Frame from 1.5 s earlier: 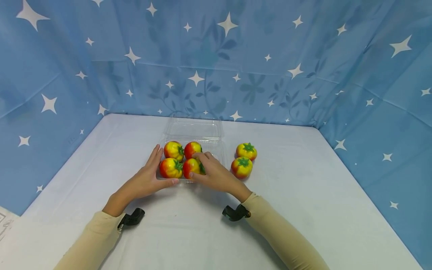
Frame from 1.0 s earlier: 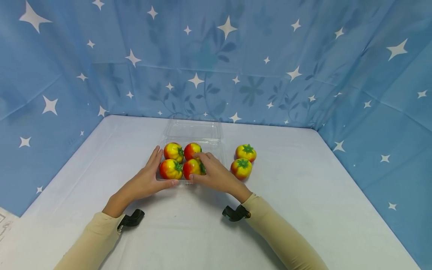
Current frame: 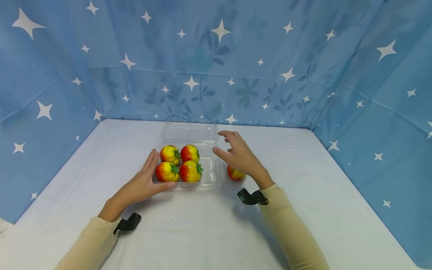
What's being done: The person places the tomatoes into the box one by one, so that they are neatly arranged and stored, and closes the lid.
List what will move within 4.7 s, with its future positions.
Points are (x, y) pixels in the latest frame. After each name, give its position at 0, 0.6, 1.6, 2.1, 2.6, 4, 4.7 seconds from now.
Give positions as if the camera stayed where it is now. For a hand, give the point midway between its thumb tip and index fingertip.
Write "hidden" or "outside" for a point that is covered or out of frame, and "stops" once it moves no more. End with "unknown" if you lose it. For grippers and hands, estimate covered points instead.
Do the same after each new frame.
red-yellow tomato: (241, 154) (241, 154) (242, 152) (243, 150) (243, 142) (212, 148) (208, 156)
right hand: (218, 142) (244, 143) (242, 149) (244, 148) (245, 138) (214, 146) (210, 153)

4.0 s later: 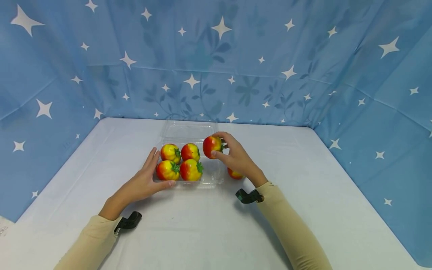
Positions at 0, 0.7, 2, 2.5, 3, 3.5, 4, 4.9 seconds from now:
red-yellow tomato: (235, 173) (235, 173) (235, 173) (235, 173) (236, 168) (235, 165) (234, 146) (215, 154)
right hand: (215, 145) (211, 152) (218, 145) (229, 151) (232, 170) (233, 168) (230, 146) (215, 154)

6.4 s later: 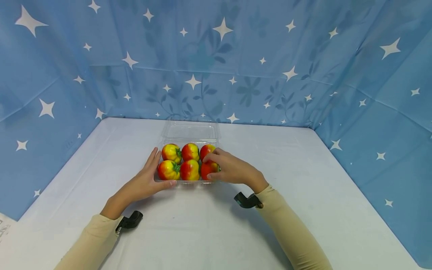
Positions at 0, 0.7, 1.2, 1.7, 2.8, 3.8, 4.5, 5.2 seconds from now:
clear plastic box's hinged lid: (192, 130) (192, 130) (192, 130) (192, 130) (193, 115) (190, 155) (188, 159) (188, 159)
right hand: (209, 171) (210, 172) (217, 150) (224, 143) (225, 142) (225, 149) stops

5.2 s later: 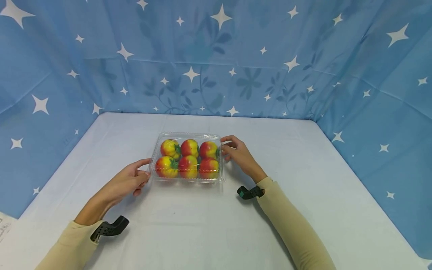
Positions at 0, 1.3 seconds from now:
right hand: (224, 144) (223, 167)

